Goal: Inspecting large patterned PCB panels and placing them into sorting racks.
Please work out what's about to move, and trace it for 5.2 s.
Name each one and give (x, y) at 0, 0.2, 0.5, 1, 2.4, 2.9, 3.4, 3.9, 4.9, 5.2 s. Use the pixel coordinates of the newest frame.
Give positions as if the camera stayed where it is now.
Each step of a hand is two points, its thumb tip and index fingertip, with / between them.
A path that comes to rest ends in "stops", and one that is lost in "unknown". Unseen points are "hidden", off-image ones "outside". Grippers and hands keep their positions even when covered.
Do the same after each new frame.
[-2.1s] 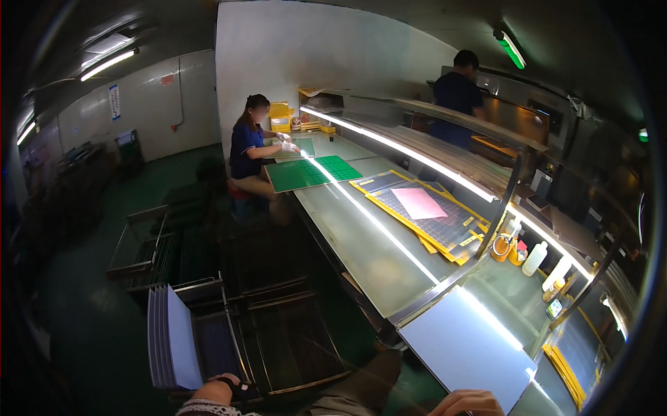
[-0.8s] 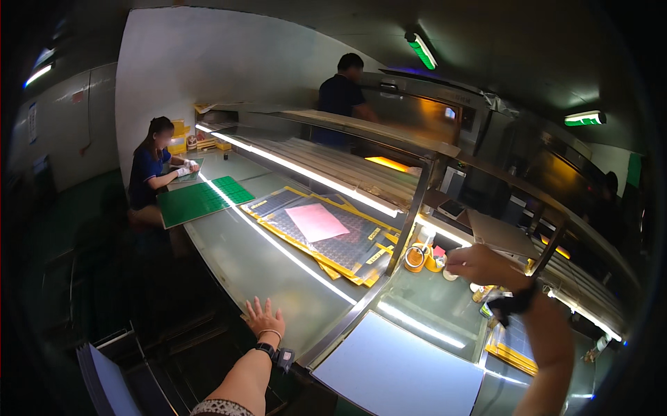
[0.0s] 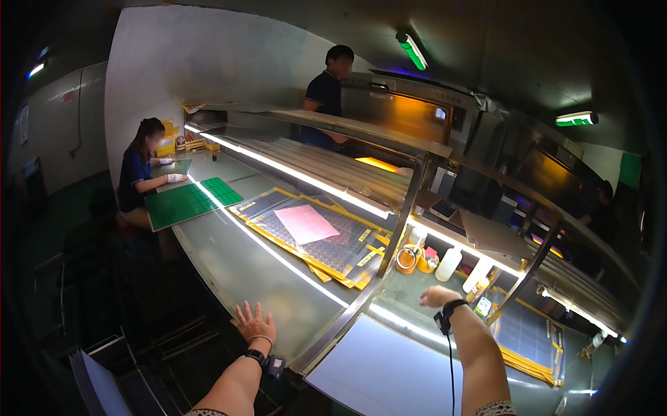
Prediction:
blue coated PCB panel: hidden hidden (357, 167) (362, 177) (241, 322) (243, 321) (244, 322) (240, 317) (259, 313) (259, 313)
clear film with black block pattern: hidden hidden (356, 166) (361, 174) (237, 318) (238, 317) (242, 320) (247, 270) (394, 389) (404, 389)
left hand: (268, 317)/(257, 304) (268, 317)/(256, 303) (270, 319)/(257, 305) (274, 323)/(261, 308) (203, 352)/(230, 346) (201, 354)/(232, 347) (197, 349)/(225, 342) (219, 341)/(227, 342) (275, 376)/(274, 375) (293, 367)/(292, 366)
right hand: (420, 302)/(422, 300) (415, 253)/(417, 251) (381, 207)/(385, 195) (359, 199)/(358, 197) (247, 400)/(251, 380) (249, 397)/(253, 387) (249, 380)/(251, 378) (288, 291)/(280, 288) outside outside

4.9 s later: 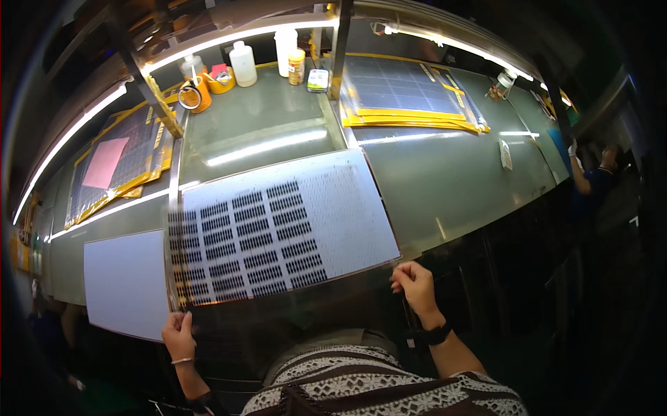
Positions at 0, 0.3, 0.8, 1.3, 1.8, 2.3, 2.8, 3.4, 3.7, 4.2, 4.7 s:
blue coated PCB panel: (287, 224) (287, 224) (287, 224) (287, 224) (287, 224) (283, 223) (304, 237) (304, 242) (299, 240) (302, 239) (277, 157)
clear film with black block pattern: (279, 237) (289, 229) (284, 229) (269, 230) (271, 226) (279, 223) (300, 238) (300, 242) (296, 240) (298, 240) hidden
left hand: (190, 318)/(189, 317) (190, 297)/(189, 296) (189, 299)/(187, 297) (199, 300)/(195, 296) (196, 299)/(182, 297) (197, 303)/(189, 300) (219, 313)/(200, 304) (226, 215)/(207, 197) (221, 215)/(199, 198) (219, 319)/(209, 316) (54, 280)/(64, 267)
right hand: (397, 271)/(397, 273) (403, 255)/(408, 256) (399, 254)/(407, 256) (410, 253)/(417, 255) (401, 242)/(397, 220) (365, 160)/(353, 145) (393, 176)/(384, 159) (395, 178)/(387, 161) (417, 234)/(408, 215) (423, 248)/(411, 241) (432, 86)/(424, 91)

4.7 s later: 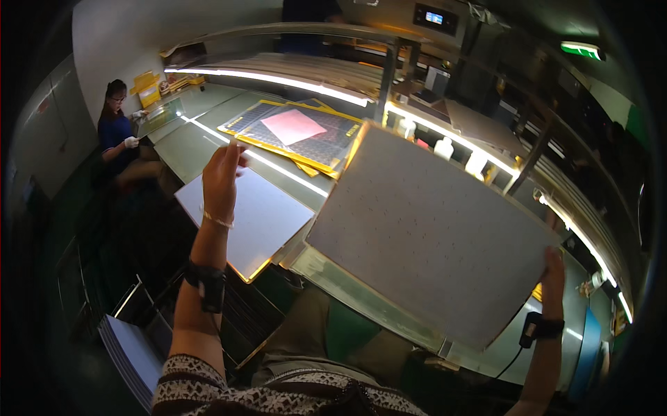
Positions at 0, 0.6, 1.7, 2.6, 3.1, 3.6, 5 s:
blue coated PCB panel: (429, 237) (400, 279) stops
blue coated PCB panel: (253, 218) (238, 217) (232, 226) (161, 248) (176, 306) (204, 311) (209, 306)
clear film with fine gray pattern: hidden hidden (227, 224) (298, 116) (382, 263) (403, 271) (405, 262)
left hand: (229, 152)/(238, 154) (218, 242)/(219, 241) (198, 265)/(221, 247) (147, 291)/(147, 285) (196, 333)/(191, 330) (220, 339)/(214, 335) (230, 324)/(219, 324)
right hand: (546, 254)/(539, 256) (484, 277)/(481, 277) (251, 294)/(245, 288) (443, 139)/(441, 122) (471, 320)/(461, 308) (458, 342)/(458, 330) (477, 339)/(472, 332)

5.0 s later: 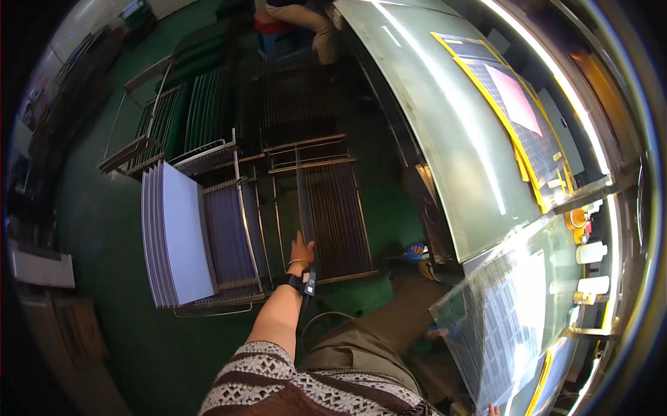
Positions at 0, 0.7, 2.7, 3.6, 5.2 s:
blue coated PCB panel: (513, 328) (513, 328) (513, 328) (495, 343) hidden
clear film with fine gray pattern: (505, 312) (523, 341) (506, 345) (493, 340) hidden
left hand: (317, 243)/(304, 235) (470, 285)/(471, 283) (467, 285)/(481, 287) (519, 265)/(528, 245) (433, 291)/(437, 289)
right hand: (486, 415)/(489, 407) outside (485, 406)/(501, 397) (511, 385)/(523, 378) unknown

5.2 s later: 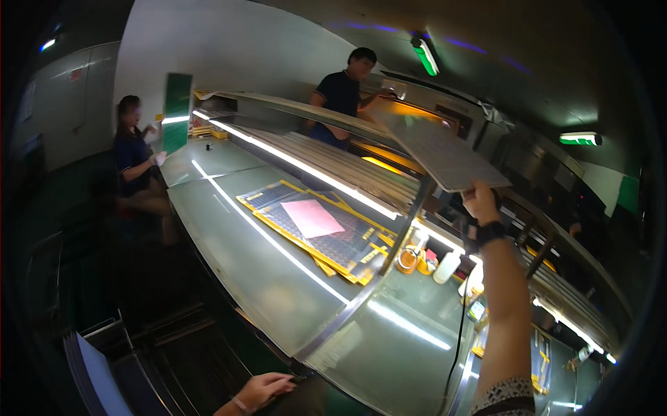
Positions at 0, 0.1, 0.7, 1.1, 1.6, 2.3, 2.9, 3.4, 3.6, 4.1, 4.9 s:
blue coated PCB panel: (443, 151) (418, 149) hidden hidden hidden hidden hidden hidden hidden hidden hidden
clear film with fine gray pattern: (443, 151) (418, 149) hidden hidden hidden hidden hidden hidden hidden hidden hidden
blue coated PCB panel: (104, 376) (104, 376) (104, 376) (106, 377) (78, 372) (102, 374) (74, 358) (108, 263) (188, 273) (313, 261) (378, 371)
left hand: (283, 380)/(291, 378) (227, 379)/(233, 380) (91, 384)/(83, 383) (110, 399)/(112, 403) (74, 376)/(68, 371) (110, 393)/(107, 396) (65, 370)/(69, 376) (41, 297)/(43, 309) (83, 274)/(84, 289) (223, 291)/(226, 302) outside
right hand: (472, 178)/(471, 178) (446, 155)/(445, 154) (363, 285)/(357, 286) (398, 332)/(389, 326) (358, 360)/(348, 356) (349, 373)/(344, 369) (351, 384)/(347, 379) (302, 395)/(293, 387) (279, 375)/(281, 350) (379, 327)/(403, 297) (468, 240)/(459, 234)

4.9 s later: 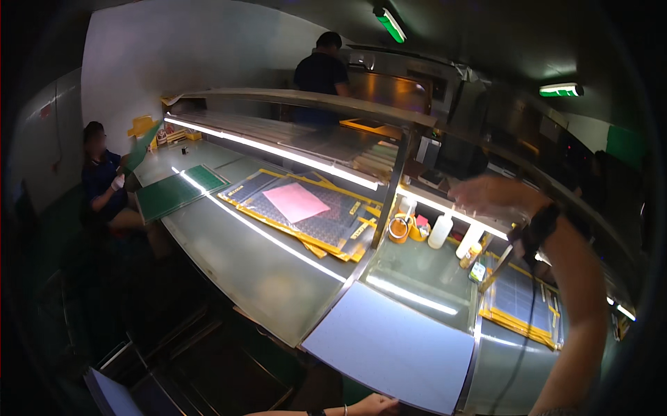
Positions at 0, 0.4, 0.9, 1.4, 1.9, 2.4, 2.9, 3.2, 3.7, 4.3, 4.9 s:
blue coated PCB panel: hidden (338, 144) (318, 167) (244, 295) (250, 251) (241, 296) (245, 298) (246, 296) (257, 288) (252, 284) (252, 284)
clear film with black block pattern: hidden hidden hidden hidden hidden (240, 290) (242, 294) (230, 243) (295, 239) (382, 366) (405, 356)
left hand: (393, 407)/(398, 408) (297, 381)/(301, 381) (211, 295)/(238, 296) (224, 325)/(234, 321) (227, 308)/(233, 294) (213, 324)/(237, 313) (207, 328)/(236, 317) (239, 322)/(243, 323) (239, 309)/(243, 308) (259, 358)/(249, 362) (297, 332)/(299, 329)
right hand: (461, 204)/(451, 198) (350, 164)/(356, 155) (371, 207)/(360, 197) (332, 307)/(312, 303) (348, 264)/(341, 254) (267, 369)/(255, 353) (264, 352)/(266, 350) (288, 240)/(288, 245) (367, 232)/(364, 232) outside outside

